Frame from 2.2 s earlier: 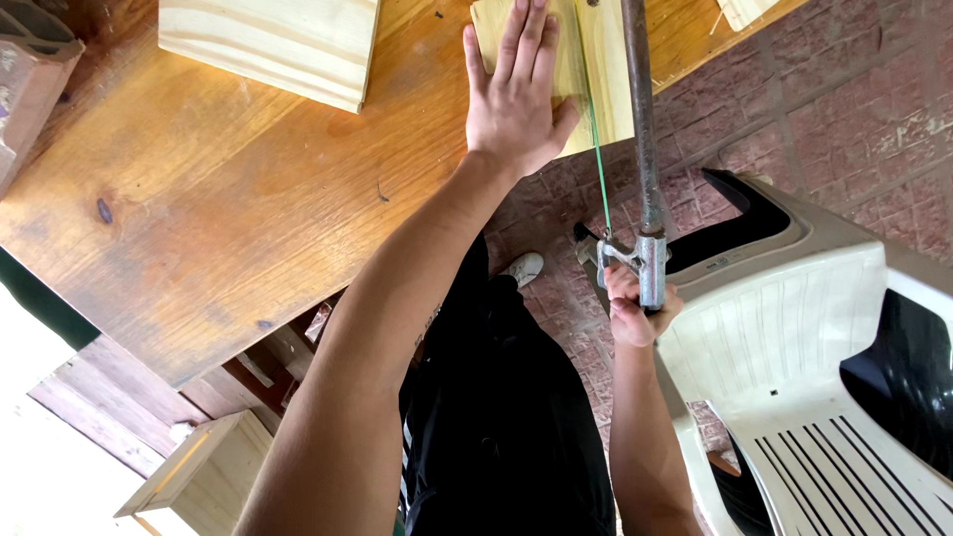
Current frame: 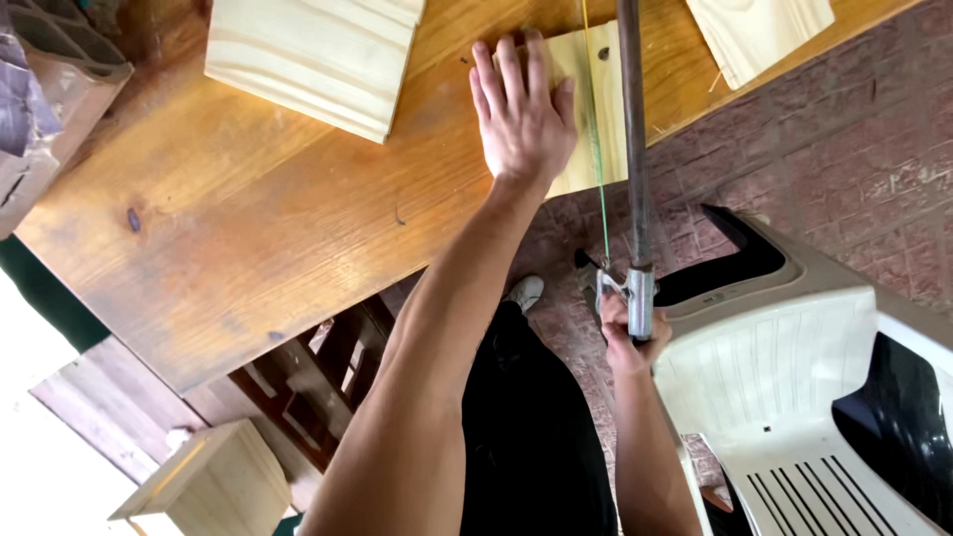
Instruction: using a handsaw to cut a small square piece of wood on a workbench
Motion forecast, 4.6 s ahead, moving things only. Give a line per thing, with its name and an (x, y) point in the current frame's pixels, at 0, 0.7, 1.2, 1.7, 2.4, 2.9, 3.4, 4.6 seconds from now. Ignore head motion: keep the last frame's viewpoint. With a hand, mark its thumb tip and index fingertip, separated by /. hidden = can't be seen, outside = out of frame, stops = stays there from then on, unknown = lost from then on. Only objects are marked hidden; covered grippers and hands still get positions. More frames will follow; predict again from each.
metal hacksaw with green and yellow blade: (636, 179) (631, 177) (625, 146) (635, 185) (640, 183) (631, 135) (627, 184) (644, 179)
right hand: (654, 309)/(636, 278) (649, 309)/(619, 286) (610, 280)/(607, 265) (653, 305)/(625, 283) (605, 323)/(607, 321) (614, 253)/(602, 247) (645, 308)/(620, 298) (607, 326)/(609, 325)

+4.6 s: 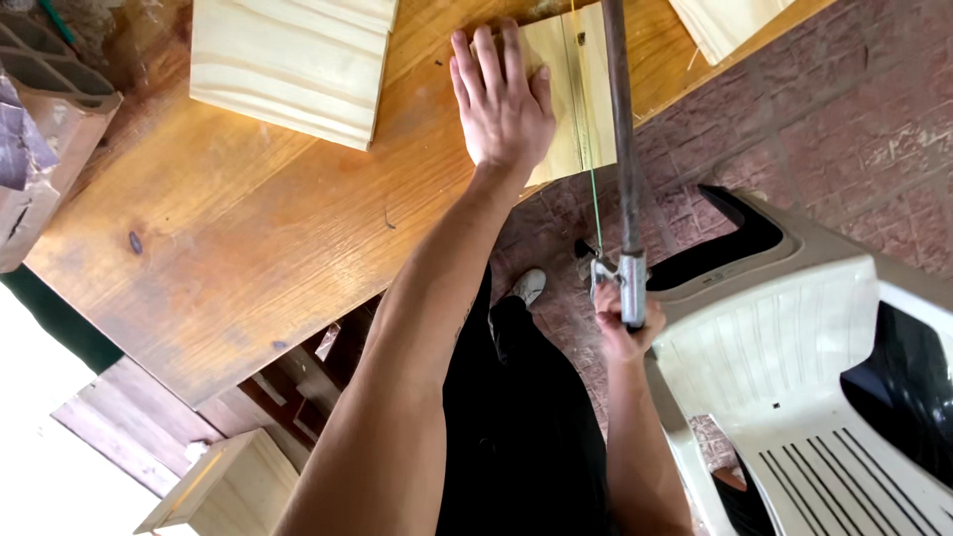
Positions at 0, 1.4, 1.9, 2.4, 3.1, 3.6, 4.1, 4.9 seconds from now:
metal hacksaw with green and yellow blade: (627, 167) (616, 127) (617, 143) (624, 136) (624, 181) (626, 147) (612, 177) (624, 121)
right hand: (601, 315)/(603, 313) (585, 260)/(597, 255) (581, 295)/(588, 291) (586, 286)/(589, 281) (597, 314)/(601, 307) (601, 275)/(592, 267) (635, 303)/(583, 281) (620, 265)/(602, 243)

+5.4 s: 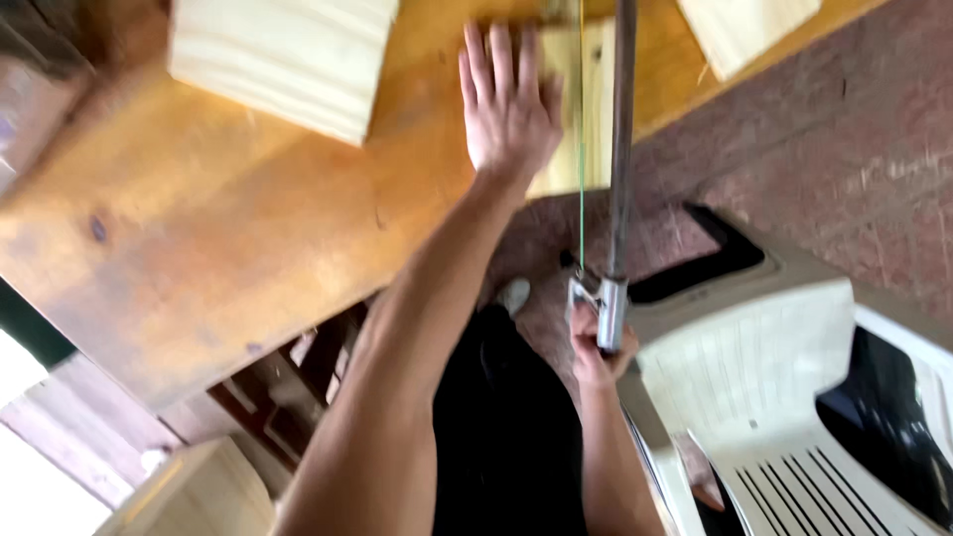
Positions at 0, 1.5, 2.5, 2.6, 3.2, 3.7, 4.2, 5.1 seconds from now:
metal hacksaw with green and yellow blade: (619, 182) (617, 138) (617, 155) (612, 154) (622, 136) (607, 113) (624, 136) (607, 114)
small square wood piece with dark knot: (564, 110) (568, 101) (565, 82) (565, 88) (566, 71) (571, 61) (566, 67) (555, 63)
left hand: (559, 62)/(525, 6) (557, 57)/(523, 0) (556, 48)/outside (555, 53)/outside (556, 46)/outside (560, 44)/outside (558, 43)/outside (546, 33)/outside
right hand: (625, 311)/(589, 285) (568, 278)/(575, 276) (574, 305)/(578, 301) (570, 295)/(575, 299) (568, 275)/(582, 275) (604, 273)/(588, 264) (570, 292)/(585, 287) (615, 262)/(599, 244)

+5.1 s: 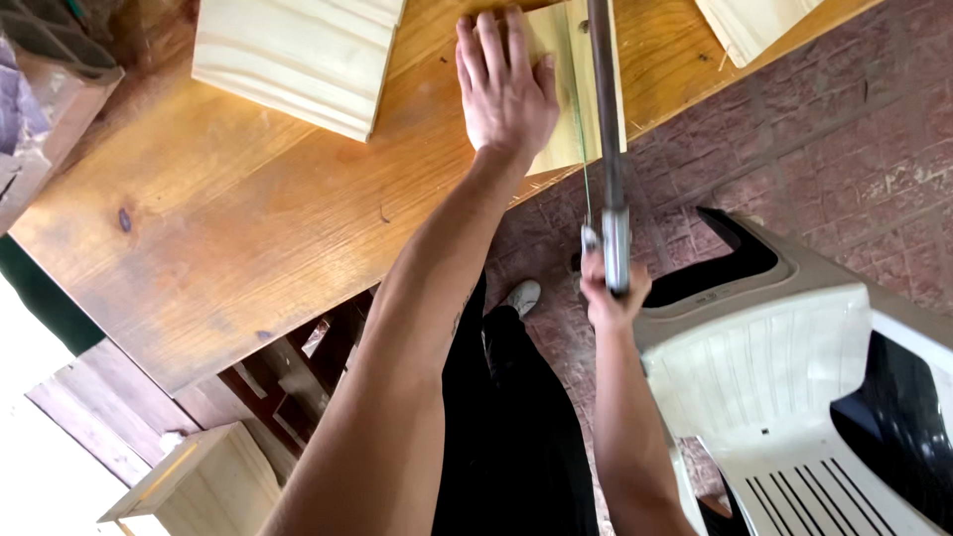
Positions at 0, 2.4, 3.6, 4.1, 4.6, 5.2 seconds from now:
metal hacksaw with green and yellow blade: (609, 134) (620, 156) (631, 132) (628, 153) (631, 124) (638, 154)
left hand: (548, 60)/(506, 12) (558, 50)/(518, 1) (559, 43)/outside (556, 53)/(516, 6) (558, 49)/outside (553, 42)/outside
right hand: (618, 276)/(603, 259) (589, 314)/(596, 312) (603, 277)/(615, 271) (635, 288)/(611, 270) (586, 274)/(604, 272) (595, 301)/(599, 295)

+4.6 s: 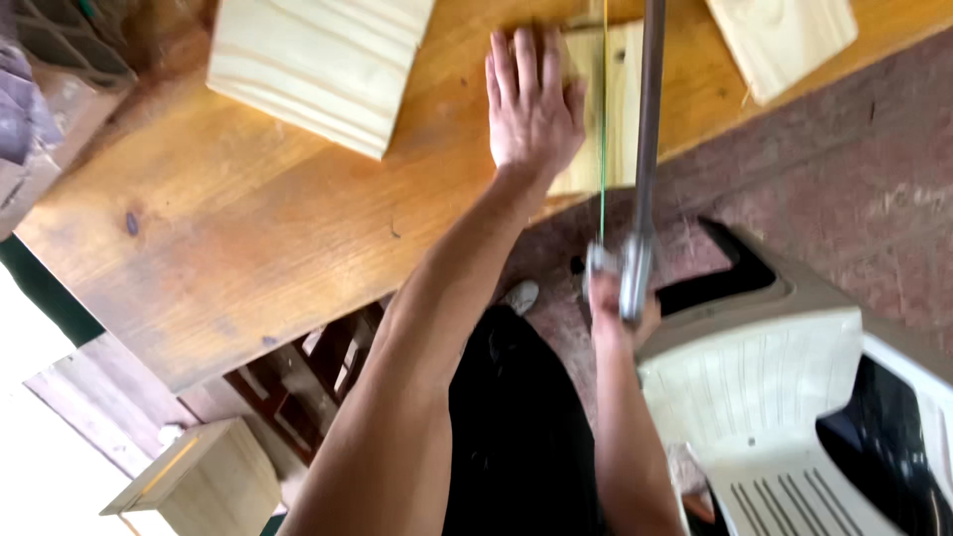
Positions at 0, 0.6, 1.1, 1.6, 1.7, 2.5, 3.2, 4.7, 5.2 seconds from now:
metal hacksaw with green and yellow blade: (646, 156) (652, 187) (633, 202) (606, 197) (604, 196) (615, 169) (609, 164) (640, 186) (617, 210)
small square wood piece with dark knot: (584, 110) (584, 115) (576, 135) (557, 150) (556, 150) (560, 148) (554, 152) (578, 161) (578, 154)
left hand: (579, 82)/(544, 31) (574, 75)/(541, 28) (577, 124)/(553, 66) (532, 236)/(551, 101) (528, 238)/(552, 103) (542, 241)/(555, 101) (545, 239)/(553, 102) (542, 249)/(579, 118) (550, 239)/(578, 105)
right hand: (593, 301)/(612, 300) (601, 329)/(606, 323) (584, 350)/(588, 353) (555, 361)/(559, 363) (573, 346)/(566, 350) (571, 295)/(576, 296) (574, 297)/(583, 295) (559, 326)/(569, 329) (560, 344)/(569, 345)

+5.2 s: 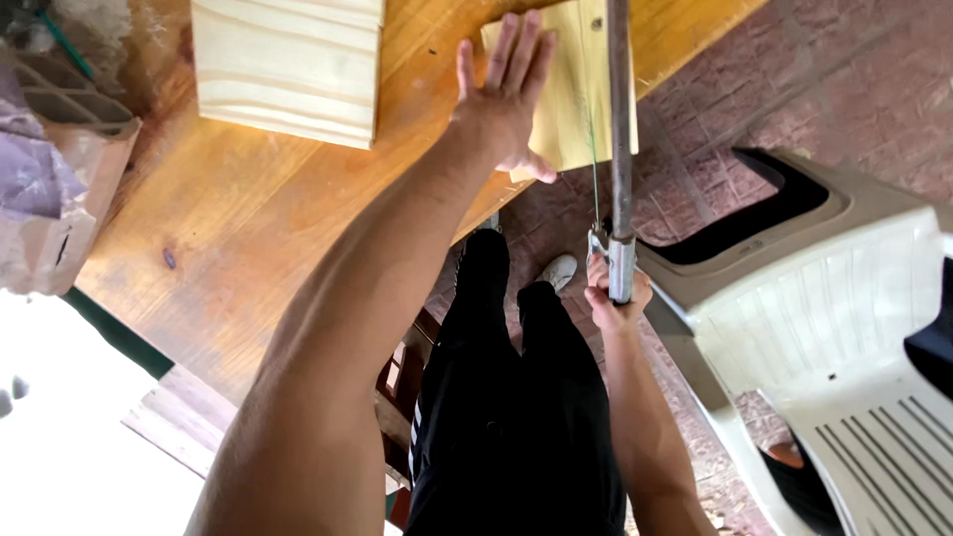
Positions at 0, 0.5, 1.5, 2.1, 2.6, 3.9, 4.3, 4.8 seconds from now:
metal hacksaw with green and yellow blade: (621, 141) (627, 135) (635, 138) (640, 124) (632, 152) (647, 128) (589, 38) outside
small square wood piece with dark knot: (563, 88) (562, 98) (564, 80) (556, 84) (561, 95) (554, 86) (536, 100) (528, 76)
left hand: (551, 185)/(552, 36) (551, 190)/(553, 44) (547, 189)/(552, 38) (545, 189)/(547, 36) (547, 188)/(549, 38) (531, 169)/(545, 132) (499, 140)/(493, 123) (514, 95)/(502, 81)
right hand: (587, 292)/(596, 293) (589, 274)/(605, 271) (594, 286)/(608, 280) (603, 260)/(602, 259) (588, 293)/(599, 290) (628, 310)/(628, 321) (588, 340)/(590, 293) (543, 261)/(549, 261)

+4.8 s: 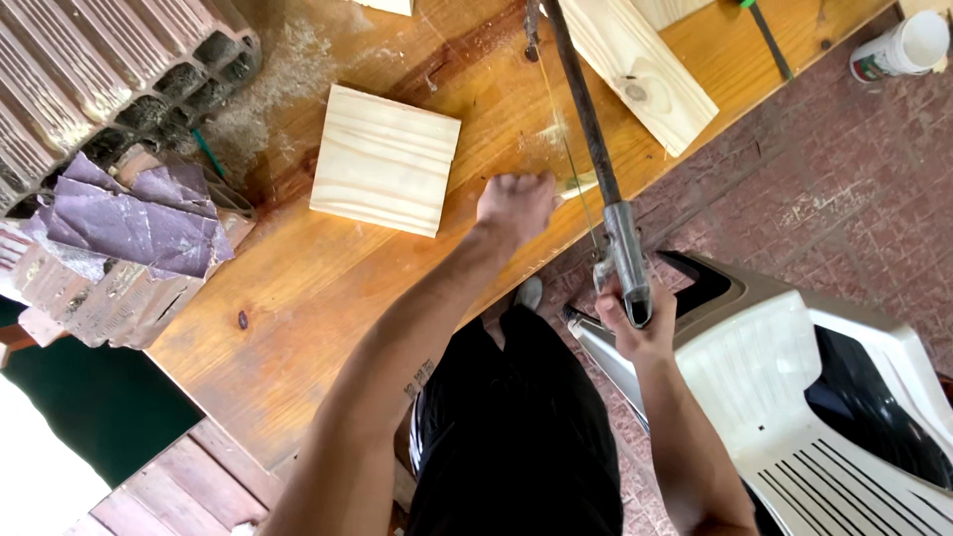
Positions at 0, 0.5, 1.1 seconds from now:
metal hacksaw with green and yellow blade: (596, 149) (606, 135) (614, 154)
right hand: (600, 294)/(596, 298) (592, 262)/(604, 270) (613, 293)/(629, 308)

